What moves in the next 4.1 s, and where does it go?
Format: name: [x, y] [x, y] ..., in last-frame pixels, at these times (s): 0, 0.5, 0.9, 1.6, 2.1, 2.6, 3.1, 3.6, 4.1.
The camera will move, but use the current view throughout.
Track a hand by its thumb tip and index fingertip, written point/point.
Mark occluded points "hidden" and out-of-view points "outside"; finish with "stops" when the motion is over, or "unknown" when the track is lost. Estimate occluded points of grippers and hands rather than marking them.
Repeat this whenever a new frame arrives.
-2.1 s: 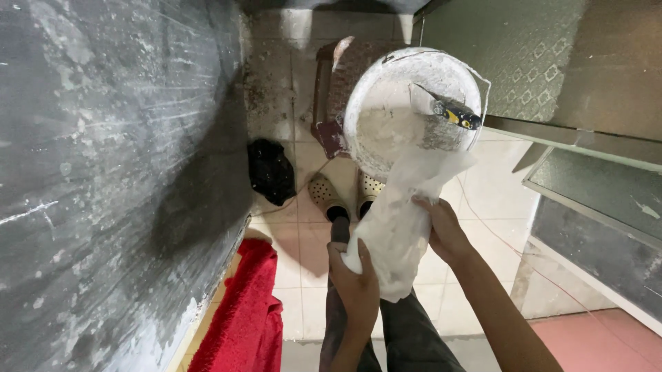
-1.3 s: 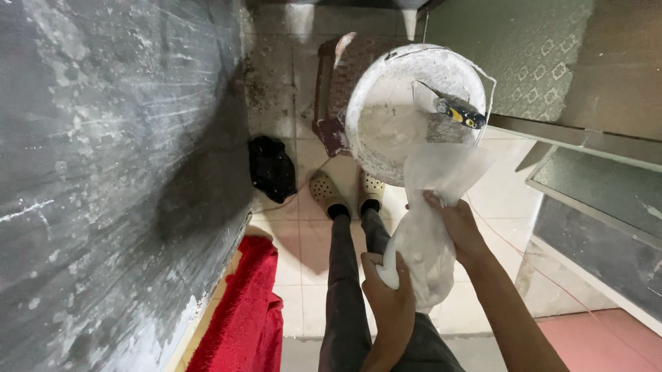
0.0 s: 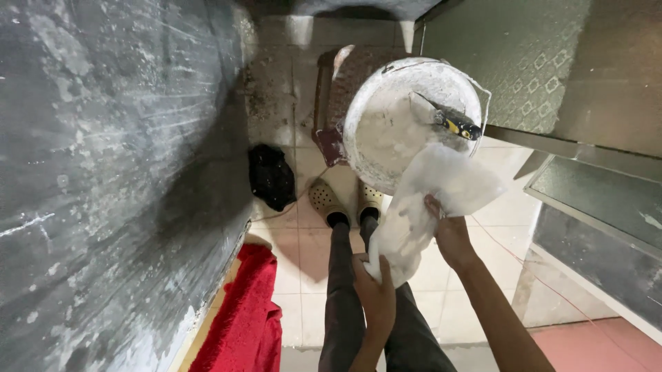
translucent plastic bag of white powder: [424, 209] [433, 208] [436, 202] [438, 208] [441, 220] [500, 297] hidden hidden hidden
left hand: [382, 256]/[375, 257] [383, 238]/[370, 233] [377, 225]/[368, 218] [404, 198]/[404, 193] [406, 210]/[406, 200] [529, 348]/[519, 329] unknown
right hand: [436, 206]/[432, 189] [438, 232]/[433, 207] [430, 222]/[424, 211] [427, 222]/[421, 211] [448, 227]/[446, 213] [505, 303]/[508, 289] unknown

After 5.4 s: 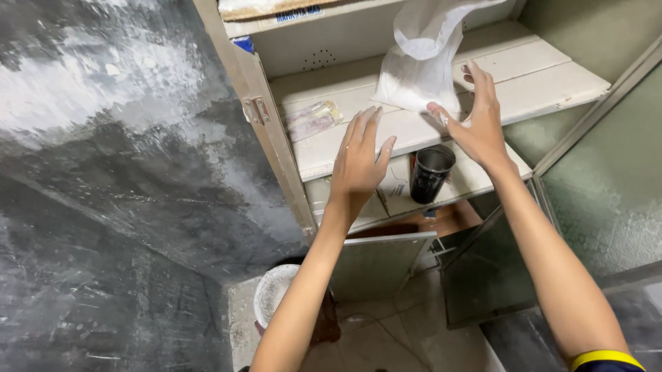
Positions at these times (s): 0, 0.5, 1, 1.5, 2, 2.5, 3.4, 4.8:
putty knife with black and yellow handle: [356, 349] [356, 349] [356, 349] [384, 356] outside outside outside outside
white plaster-coated bucket: [278, 296] [278, 296] [278, 296] outside outside outside outside outside
left hand: [392, 139]/[378, 110] [405, 288]/[397, 262] outside outside stops
right hand: [428, 110]/[469, 60] [453, 271]/[478, 241] outside [399, 370]/[393, 359] outside outside outside outside

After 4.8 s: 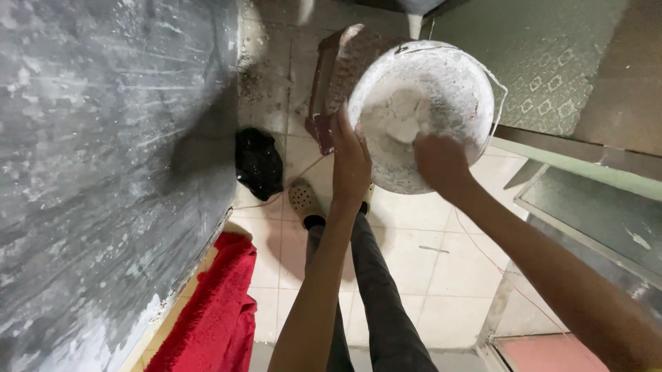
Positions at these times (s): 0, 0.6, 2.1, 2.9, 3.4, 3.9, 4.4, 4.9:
putty knife with black and yellow handle: [418, 139] [424, 156] [408, 134] [418, 151] [416, 141] [418, 150] [421, 143] [422, 145]
right hand: [422, 146]/[427, 146] [432, 158]/[436, 159] [412, 144]/[415, 143] [425, 150]/[432, 153] [423, 146]/[426, 146] [425, 151]/[426, 153] [427, 146]/[429, 146] [431, 149]/[435, 152]

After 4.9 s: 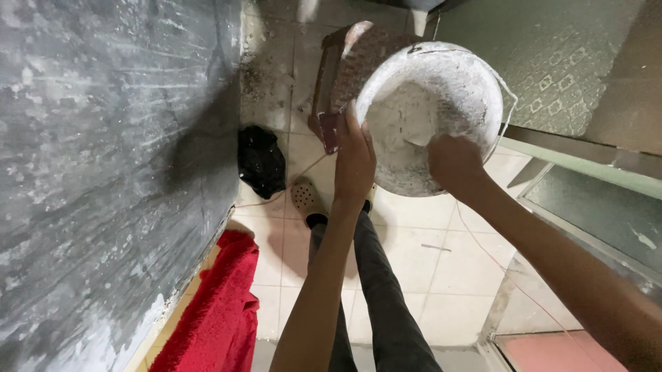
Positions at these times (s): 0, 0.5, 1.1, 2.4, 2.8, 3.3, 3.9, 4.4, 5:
putty knife with black and yellow handle: [427, 146] [420, 156] [428, 126] [416, 164] [447, 156] [457, 159] [452, 190] [452, 204] [445, 183]
flat maroon scraper: [329, 132] [329, 132] [329, 132] [329, 132] [330, 132] [331, 132] [462, 169] [431, 141] [445, 165]
left hand: [367, 128]/[351, 102] [366, 128]/[352, 101] [367, 130]/[351, 104] [368, 129]/[349, 100] [348, 127]/[337, 108] [328, 138]/[319, 139] [434, 203]/[451, 175] [402, 166]/[409, 150] [420, 201]/[435, 178]
right hand: [437, 150]/[440, 153] [430, 156]/[428, 150] [437, 138]/[437, 133] [431, 166]/[431, 167] [450, 163]/[460, 168] [468, 165]/[456, 177] [451, 191]/[444, 202] [461, 219]/[449, 207] [439, 197]/[451, 179]

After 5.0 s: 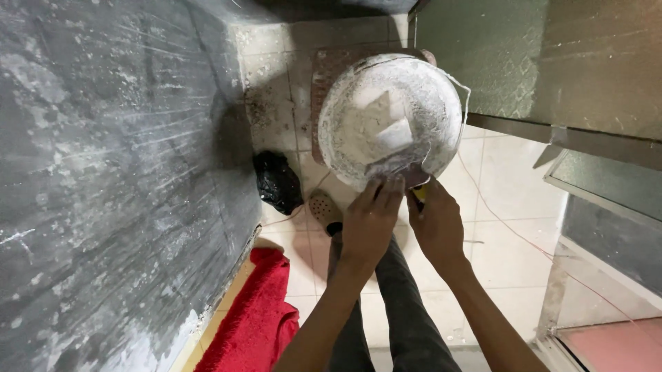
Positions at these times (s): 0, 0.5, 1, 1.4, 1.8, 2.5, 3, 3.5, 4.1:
putty knife with black and yellow handle: [413, 181] [436, 190] [413, 190] [416, 190] [424, 192] [416, 194] [447, 173] [434, 155] [430, 123]
flat maroon scraper: [398, 165] [363, 147] [386, 148] [396, 161] [407, 184] [409, 174] [372, 123] [369, 106] [369, 106]
left hand: [388, 200]/[397, 178] [355, 171]/[354, 156] [378, 187]/[385, 161] [390, 199]/[396, 174] [390, 214]/[399, 190] [393, 201]/[401, 182] [361, 135]/[360, 121] [341, 121]/[318, 100] [332, 119]/[322, 112]
right hand: [409, 195]/[418, 176] [431, 218]/[445, 199] [412, 213]/[424, 191] [413, 210]/[421, 193] [419, 207]/[427, 192] [424, 195]/[412, 204] [448, 193]/[447, 197] [441, 161]/[457, 160] [427, 123]/[450, 117]

